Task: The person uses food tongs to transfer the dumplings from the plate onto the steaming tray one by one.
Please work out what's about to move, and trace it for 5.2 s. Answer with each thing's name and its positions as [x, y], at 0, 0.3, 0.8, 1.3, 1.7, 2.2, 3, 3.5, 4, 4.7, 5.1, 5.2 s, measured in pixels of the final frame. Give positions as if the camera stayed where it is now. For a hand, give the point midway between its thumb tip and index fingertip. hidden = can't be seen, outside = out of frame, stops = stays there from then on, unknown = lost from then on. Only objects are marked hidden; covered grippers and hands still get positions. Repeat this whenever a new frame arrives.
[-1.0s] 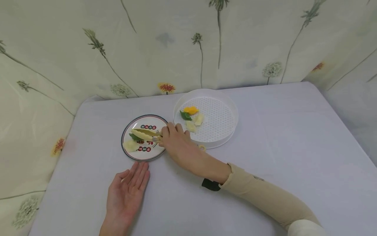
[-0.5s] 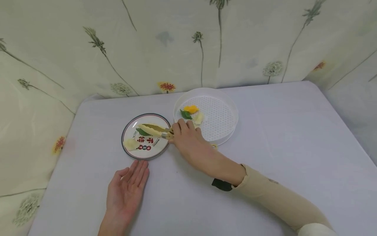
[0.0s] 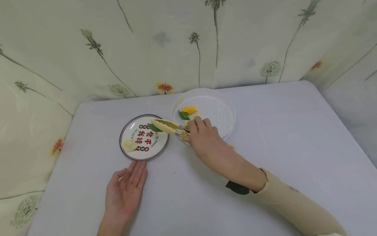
yellow food tongs: [173, 128] [189, 121] [208, 109] [215, 108] [215, 109] [209, 108] [171, 131] [153, 143] stops
green dumpling: [154, 127] [168, 119] [189, 104] [200, 106] stops
right hand: [195, 135] [208, 129] [226, 116] [233, 116] [232, 116] [225, 115] [189, 136] [171, 145] [167, 145] [168, 144] [169, 144] [170, 143]

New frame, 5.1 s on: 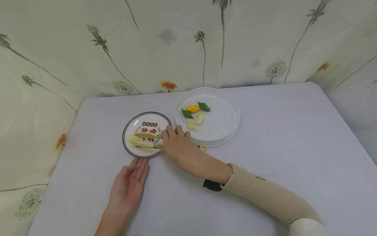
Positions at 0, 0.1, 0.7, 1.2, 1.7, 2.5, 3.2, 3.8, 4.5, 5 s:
yellow food tongs: [152, 141] [153, 140] [168, 132] [196, 126] [222, 123] [229, 125] [226, 130] [219, 131] [200, 137] hidden
pale white dumpling: [135, 140] [136, 139] [148, 130] [171, 121] [210, 130] [223, 127] [225, 127] stops
right hand: [172, 143] [173, 142] [189, 137] [215, 132] [241, 131] [247, 133] [243, 138] [234, 138] [213, 143] unknown

